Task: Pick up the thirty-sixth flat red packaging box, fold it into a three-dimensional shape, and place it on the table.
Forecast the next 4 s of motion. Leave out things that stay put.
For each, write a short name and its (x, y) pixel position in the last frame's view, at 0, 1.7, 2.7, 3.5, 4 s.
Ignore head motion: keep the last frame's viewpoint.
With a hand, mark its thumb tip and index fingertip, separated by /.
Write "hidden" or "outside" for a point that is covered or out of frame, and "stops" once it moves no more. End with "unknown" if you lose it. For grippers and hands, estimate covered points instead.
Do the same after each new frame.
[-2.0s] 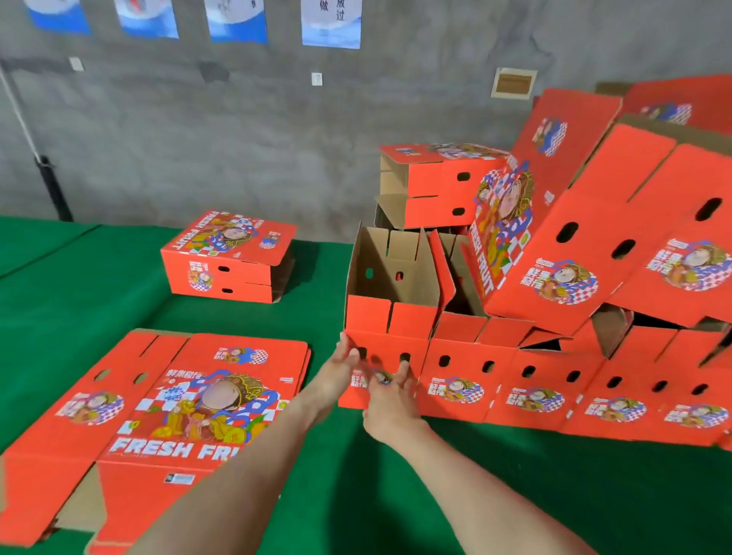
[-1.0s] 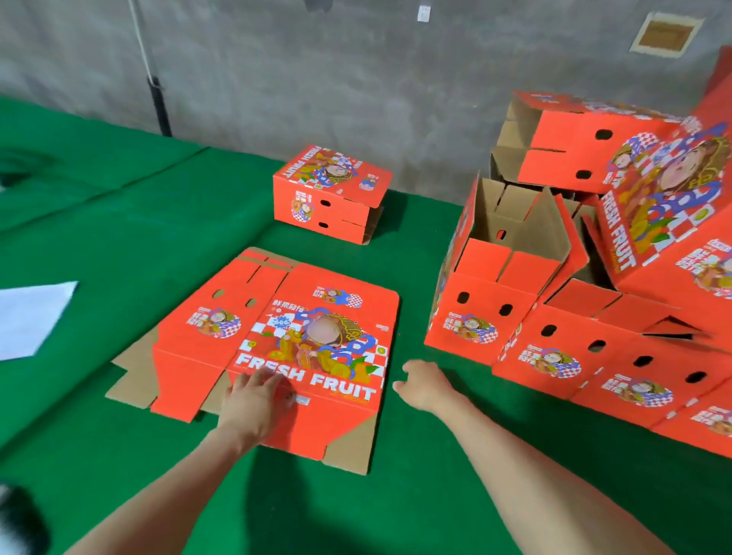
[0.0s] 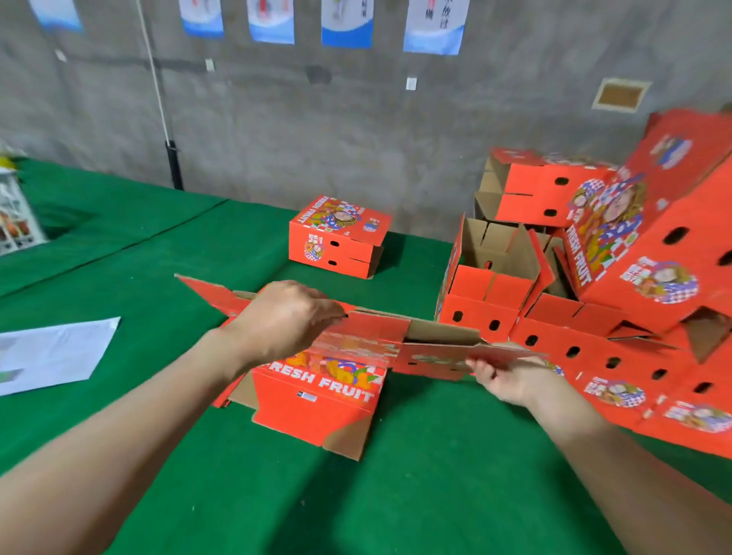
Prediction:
red fresh fruit box: (366, 335) outside outside outside outside
left hand: (338, 318)/(335, 316) (469, 365)/(471, 357) (574, 410)/(591, 312) (579, 391)/(617, 321) (639, 400)/(606, 407)
right hand: (486, 357)/(474, 358) outside outside outside outside

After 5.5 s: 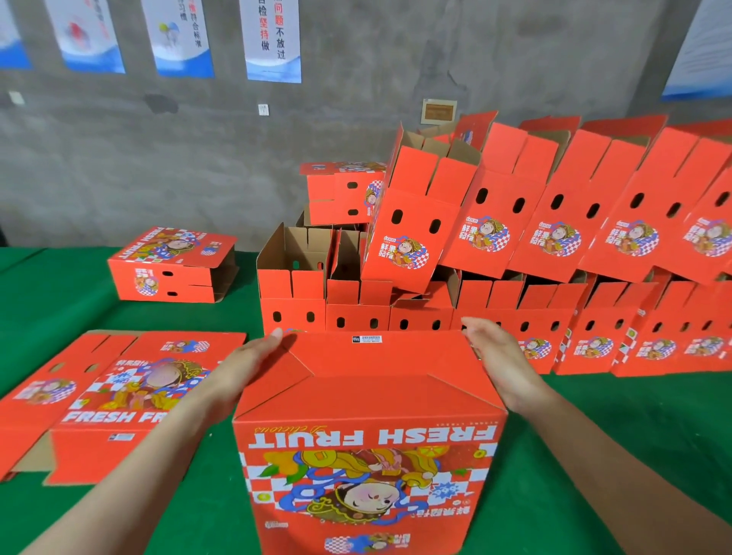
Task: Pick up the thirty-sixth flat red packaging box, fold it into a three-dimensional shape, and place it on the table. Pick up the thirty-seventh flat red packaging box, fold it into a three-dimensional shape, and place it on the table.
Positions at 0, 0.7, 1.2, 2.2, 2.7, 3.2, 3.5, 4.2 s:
red fresh fruit box: (368, 441) (340, 405) (324, 275) (356, 195) (363, 190) (349, 193) stops
red fresh fruit box: (120, 395) (120, 395) (120, 395) (120, 395) (120, 395) (136, 407) (143, 408) (146, 364)
left hand: (289, 334)/(302, 339) (225, 351)/(234, 345) (255, 338)/(203, 316) (292, 251)/(299, 223) (290, 255)/(301, 231) (88, 381)/(94, 373) (44, 462)/(52, 453) (2, 364)/(6, 363)
right hand: (465, 325)/(451, 322) (464, 364)/(449, 341) (342, 383)/(361, 318) (330, 224)/(329, 181) (313, 225)/(306, 211) (235, 326)/(228, 312) (195, 420)/(194, 423) (201, 359)/(200, 363)

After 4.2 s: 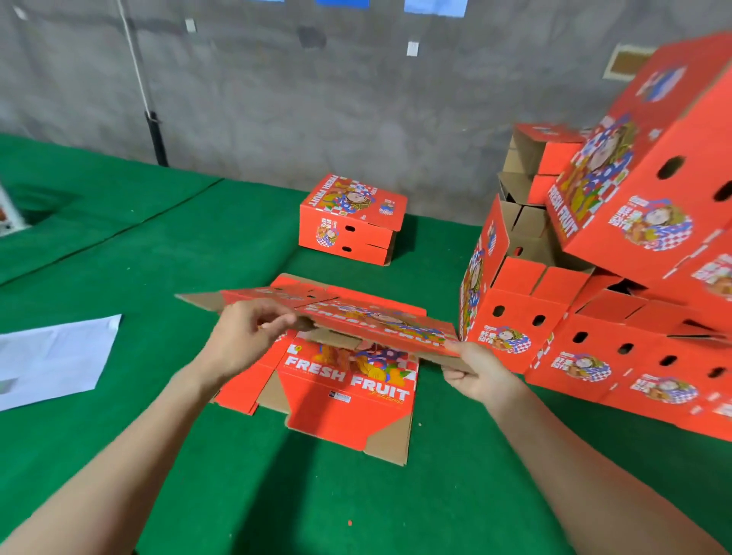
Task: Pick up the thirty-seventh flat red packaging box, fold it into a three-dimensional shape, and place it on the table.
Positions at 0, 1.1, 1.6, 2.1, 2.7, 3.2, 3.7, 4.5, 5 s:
red fresh fruit box: (337, 320) (560, 432) (576, 457) (647, 474) (650, 487) (637, 482) (637, 481) (630, 493) (606, 486)
left hand: (293, 320)/(299, 321) (658, 338)/(635, 333) unknown
right hand: (443, 350)/(443, 354) outside outside outside outside outside outside outside outside

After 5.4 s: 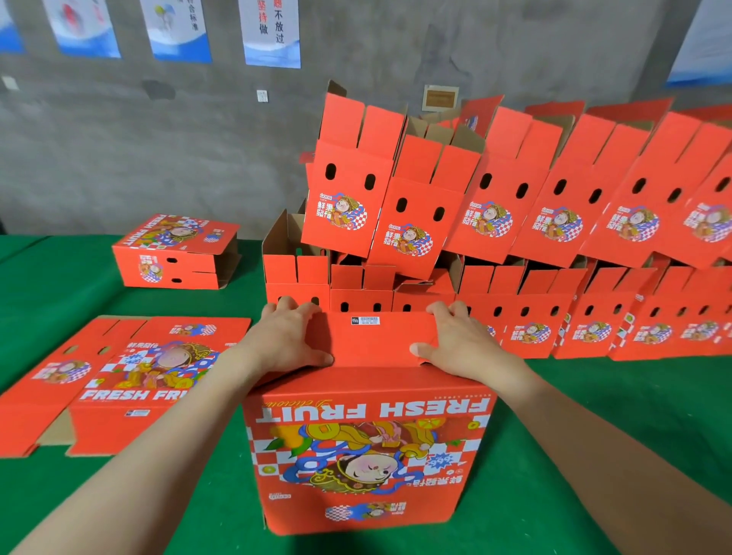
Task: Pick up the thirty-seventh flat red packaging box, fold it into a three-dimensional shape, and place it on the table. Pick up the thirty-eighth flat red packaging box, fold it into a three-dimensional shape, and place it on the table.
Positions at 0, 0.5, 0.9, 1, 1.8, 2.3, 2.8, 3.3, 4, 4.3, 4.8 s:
red fresh fruit box: (368, 418) (364, 420) (348, 421) (345, 424) (285, 367) (227, 339) (200, 331) (219, 253) (231, 292) (231, 287) (222, 237)
red fresh fruit box: (120, 375) (120, 375) (120, 375) (120, 375) (120, 375) (96, 373) (85, 374) (38, 295) (40, 250) (53, 245) (82, 241)
left hand: (331, 356)/(318, 303) (250, 355)/(272, 384) unknown
right hand: (409, 341)/(425, 308) (459, 395)/(452, 415) (451, 383)/(440, 377) (447, 395)/(443, 361) (330, 445)/(308, 394) (257, 413)/(230, 365) (222, 393)/(202, 351) (205, 303)/(185, 266) (214, 336)/(206, 317) (202, 330)/(218, 314) (183, 299)/(194, 288)

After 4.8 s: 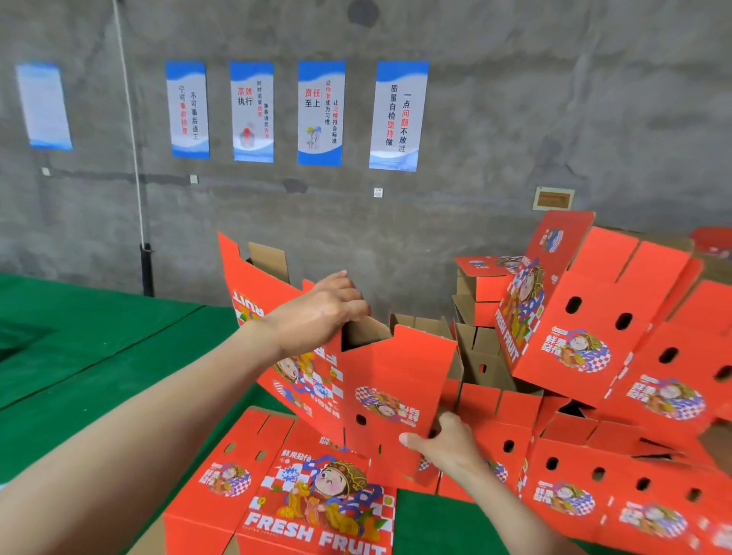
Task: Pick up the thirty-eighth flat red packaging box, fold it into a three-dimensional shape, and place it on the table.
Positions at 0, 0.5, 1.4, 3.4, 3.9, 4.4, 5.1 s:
red fresh fruit box: (343, 372) (432, 443) outside hidden outside outside outside
left hand: (336, 308)/(357, 313) (331, 296)/(338, 265) (472, 436)/(478, 428) unknown
right hand: (399, 437)/(412, 425) (516, 401)/(522, 394) outside unknown

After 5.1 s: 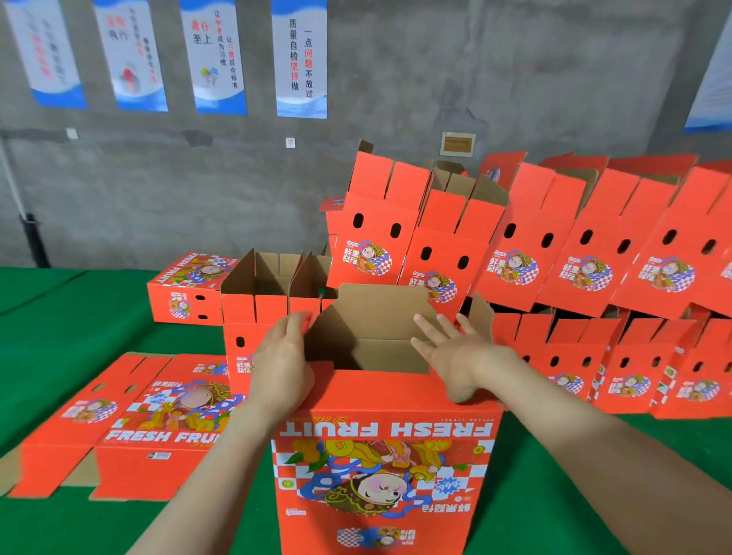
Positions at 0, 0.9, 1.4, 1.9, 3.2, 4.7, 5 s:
red fresh fruit box: (383, 429) (379, 429) (379, 442) (377, 443) (379, 440) (354, 405) (386, 407)
left hand: (311, 360)/(305, 314) (321, 355)/(338, 299) (313, 350)/(333, 343) (354, 375)/(343, 328) (323, 335)/(317, 309) (283, 434)/(256, 408) (283, 374)/(317, 414)
right hand: (463, 375)/(415, 333) (462, 379)/(444, 344) (439, 336)/(440, 342) (412, 373)/(420, 335) (440, 340)/(431, 333) (409, 428)/(423, 391) (471, 373)/(465, 379)

